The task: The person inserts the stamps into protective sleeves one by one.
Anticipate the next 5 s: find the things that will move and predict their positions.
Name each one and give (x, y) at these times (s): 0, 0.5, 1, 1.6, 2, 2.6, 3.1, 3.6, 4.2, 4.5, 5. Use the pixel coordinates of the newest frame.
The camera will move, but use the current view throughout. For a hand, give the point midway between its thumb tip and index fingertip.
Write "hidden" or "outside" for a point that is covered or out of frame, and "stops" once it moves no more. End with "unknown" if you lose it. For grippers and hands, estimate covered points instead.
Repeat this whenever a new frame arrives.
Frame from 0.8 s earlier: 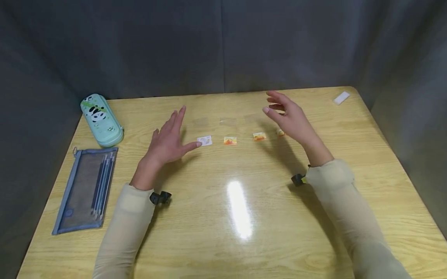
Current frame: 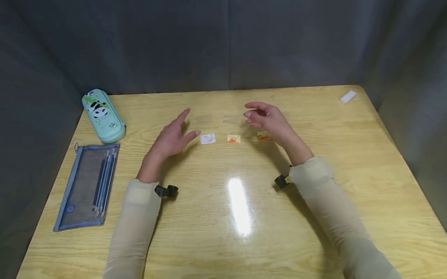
white postage stamp: (207, 139) (207, 139) (207, 139) (207, 139) (207, 139) (207, 138) (208, 140) (212, 134) (231, 115) (239, 113) (238, 113)
clear plastic stamp sleeve: (204, 119) (204, 119) (204, 119) (204, 119) (204, 119) (204, 119) (205, 119) (201, 117) (209, 112) (214, 114) (219, 118)
left hand: (196, 121) (197, 115) (196, 114) (199, 114) (201, 114) (204, 119) (202, 121) (203, 118) (210, 115) (214, 116) (221, 120)
right hand: (246, 111) (235, 119) (227, 124) (218, 131) (214, 135) (212, 138) (215, 138) (219, 133) (237, 115) (243, 111) (242, 110)

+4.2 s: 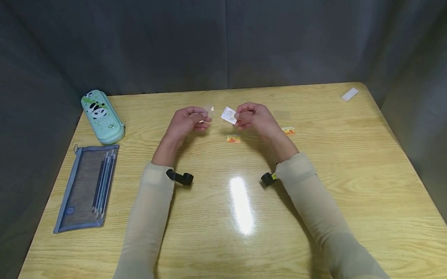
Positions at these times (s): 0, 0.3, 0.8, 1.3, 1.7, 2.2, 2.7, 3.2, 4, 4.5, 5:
clear plastic stamp sleeve: (207, 113) (213, 115) (218, 119) (219, 118) (218, 117) (217, 117) (217, 116) (219, 118) stops
left hand: (209, 116) (213, 117) (220, 121) (220, 120) (219, 118) (219, 118) (219, 117) (221, 119) stops

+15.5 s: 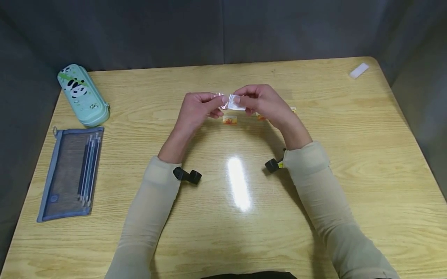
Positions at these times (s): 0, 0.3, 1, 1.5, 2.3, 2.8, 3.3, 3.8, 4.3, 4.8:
white postage stamp: (236, 102) (237, 96) (232, 94) (227, 94) (228, 92) (228, 90) (224, 91) (226, 95) (228, 98) (229, 100)
clear plastic stamp sleeve: (223, 102) (224, 98) (226, 96) (225, 94) (226, 93) (226, 91) (224, 91) (225, 95) (227, 98) (228, 100)
right hand: (235, 101) (237, 91) (238, 93) (236, 94) (236, 93) (237, 90) (234, 92) (237, 96) (236, 100) (238, 102)

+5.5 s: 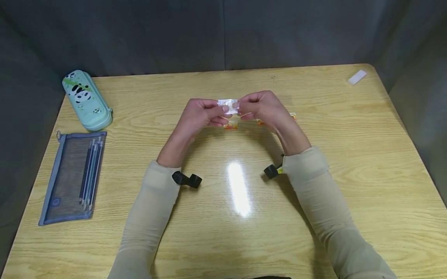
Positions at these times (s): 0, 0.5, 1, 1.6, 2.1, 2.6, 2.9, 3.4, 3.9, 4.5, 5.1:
white postage stamp: (228, 106) (227, 103) (226, 101) (219, 98) (200, 100) (197, 103) (193, 106) stops
clear plastic stamp sleeve: (228, 106) (228, 103) (226, 101) (221, 98) (201, 100) (198, 103) (193, 106) stops
left hand: (229, 110) (223, 105) (219, 101) (213, 98) (197, 100) (194, 102) (191, 100) (218, 95) (223, 100) (225, 105) (224, 105)
right hand: (237, 108) (236, 105) (235, 101) (235, 102) (238, 105) (239, 111) (240, 113) (234, 117) (233, 122) (235, 125) (235, 127)

